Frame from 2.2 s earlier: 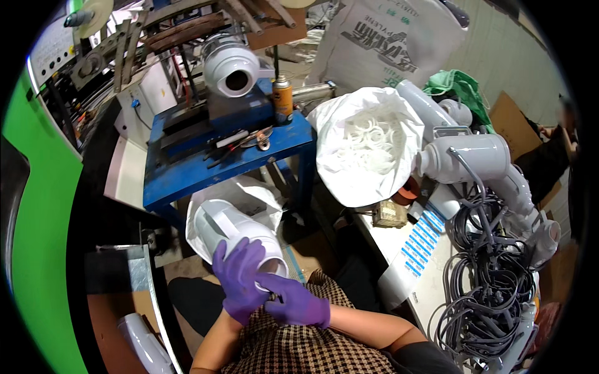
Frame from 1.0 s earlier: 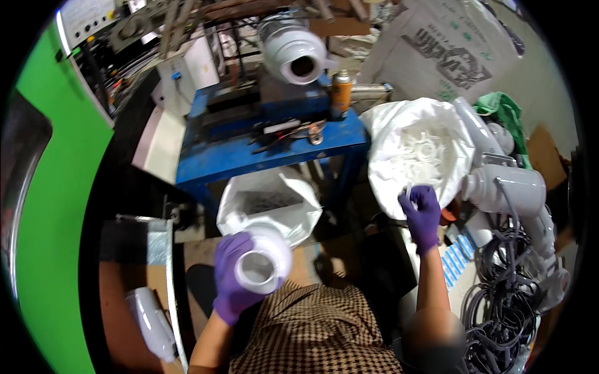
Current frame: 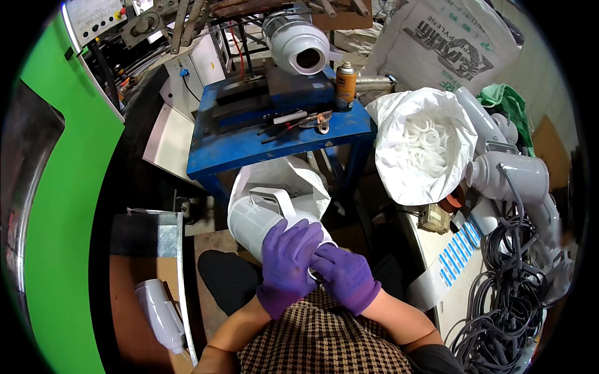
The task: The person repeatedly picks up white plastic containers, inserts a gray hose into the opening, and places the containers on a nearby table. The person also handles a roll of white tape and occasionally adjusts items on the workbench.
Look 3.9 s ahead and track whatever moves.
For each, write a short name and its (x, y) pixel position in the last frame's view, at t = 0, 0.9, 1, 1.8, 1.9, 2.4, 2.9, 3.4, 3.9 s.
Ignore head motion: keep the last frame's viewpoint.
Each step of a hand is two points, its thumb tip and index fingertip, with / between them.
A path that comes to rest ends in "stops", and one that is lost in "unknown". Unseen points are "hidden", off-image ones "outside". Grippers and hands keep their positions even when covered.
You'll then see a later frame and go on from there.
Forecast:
white plastic thermos shell: (271, 229) (450, 214) (448, 214) (409, 209) (405, 209) (401, 205) (274, 200) (216, 141) (307, 35)
white plastic thermos shell: (298, 45) (298, 45) (298, 45) (298, 45) (298, 45) (298, 45) (298, 45) (357, 189) (340, 269)
small blue and white sticker: hidden hidden hidden (432, 183) (411, 166) (401, 167) hidden hidden hidden
left hand: (321, 262)/(321, 235) (356, 282)/(367, 285) (358, 278)/(369, 281) (345, 282)/(358, 285) (343, 283)/(357, 285) (342, 282)/(360, 270) (217, 273)/(220, 248) (193, 231)/(155, 193) (313, 74)/(321, 53)
right hand: (319, 272)/(310, 264) (436, 277)/(442, 274) (437, 277)/(442, 273) (436, 186)/(434, 186) (416, 167)/(412, 168) (405, 166)/(412, 158) (321, 108)/(325, 73) (381, 258)/(400, 251) (343, 286)/(355, 276)

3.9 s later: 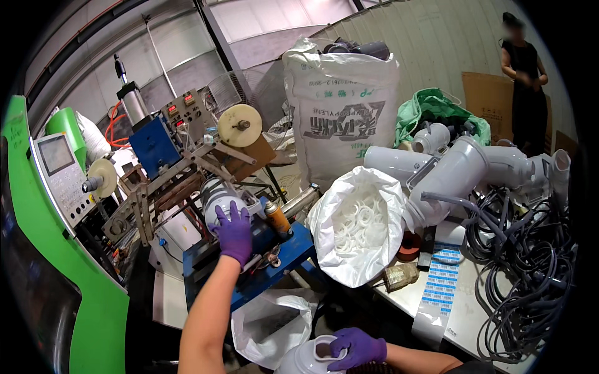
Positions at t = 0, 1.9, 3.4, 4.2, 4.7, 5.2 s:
white plastic thermos shell: (309, 359) (320, 349) (306, 353) (330, 343) (297, 353) (296, 359)
gray curved plastic handle: hidden (527, 157) (270, 247) (331, 245) (303, 257) (279, 257)
left hand: (245, 229)/(243, 209) (276, 298)/(281, 293) (277, 306)/(288, 295) (281, 284)/(282, 263) (289, 306)/(286, 308) (262, 300)/(267, 292)
right hand: (327, 369)/(337, 358) (553, 205)/(553, 200) (313, 285)/(312, 286) (361, 273)/(333, 275) (370, 258)/(326, 284) (321, 269)/(294, 281)

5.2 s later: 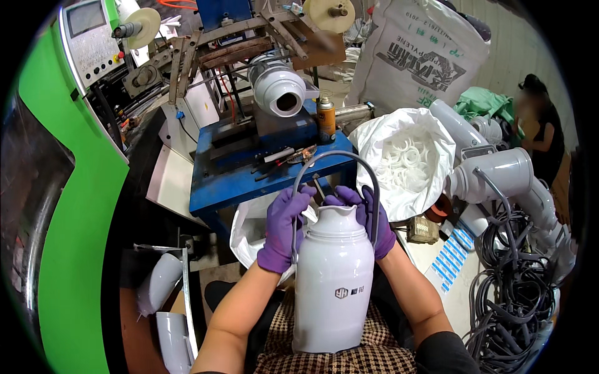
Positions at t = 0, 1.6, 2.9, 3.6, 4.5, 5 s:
white plastic thermos shell: (333, 280) hidden (554, 227) stops
white plastic thermos shell: (175, 342) (175, 342) (167, 337) (221, 264) (300, 234) (270, 225)
left hand: (300, 195)/(307, 188) (190, 335)/(190, 332) (169, 339)/(146, 336) (272, 296)/(250, 263) (326, 267)/(323, 249) (277, 259)/(251, 235)

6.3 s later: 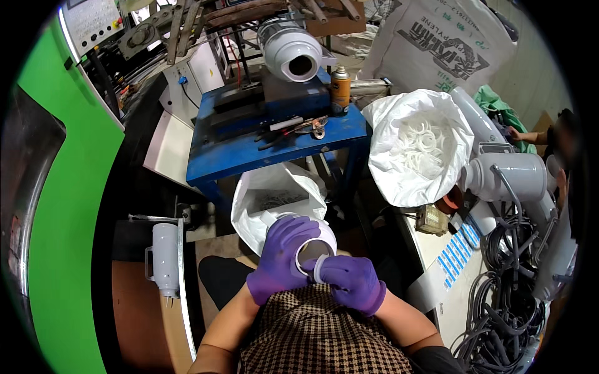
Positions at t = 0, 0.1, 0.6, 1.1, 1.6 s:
white plastic thermos shell: (304, 243) (304, 248) (278, 228) (290, 220) (381, 220)
left hand: (321, 267)/(321, 232) (324, 270)/(325, 236) (322, 267)/(325, 240) (283, 311)/(291, 304) (348, 293)/(361, 301)
right hand: (331, 283)/(310, 273) (328, 279)/(317, 274) (317, 274)/(315, 269) (424, 282)/(430, 271) (447, 283)/(453, 283)

